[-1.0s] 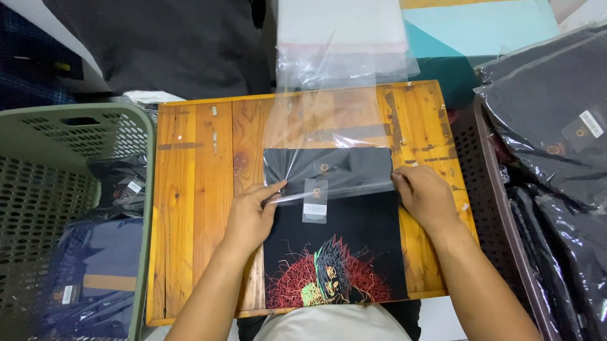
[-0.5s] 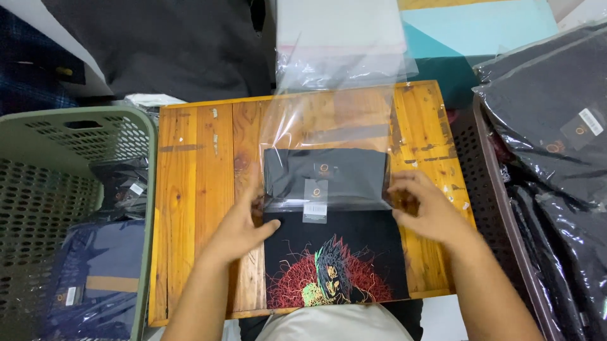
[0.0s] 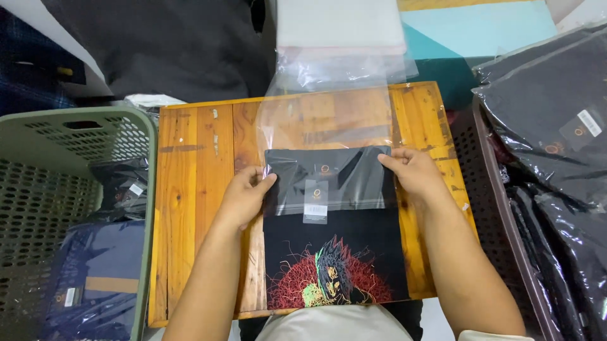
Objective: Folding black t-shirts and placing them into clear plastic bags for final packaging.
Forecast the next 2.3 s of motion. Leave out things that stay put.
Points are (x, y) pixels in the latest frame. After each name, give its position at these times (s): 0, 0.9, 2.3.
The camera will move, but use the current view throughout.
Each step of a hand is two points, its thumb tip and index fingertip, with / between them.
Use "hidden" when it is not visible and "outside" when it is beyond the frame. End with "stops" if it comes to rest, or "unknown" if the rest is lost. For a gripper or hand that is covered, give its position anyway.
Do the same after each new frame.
clear plastic bag: (328, 137) (330, 173) (319, 174)
folded black t-shirt with red graphic: (333, 225) (332, 230) (326, 213)
left hand: (273, 176)/(269, 174) (270, 224)/(273, 213) (269, 230)/(260, 213)
right hand: (380, 155)/(388, 153) (380, 204)/(398, 182) (376, 233)/(391, 197)

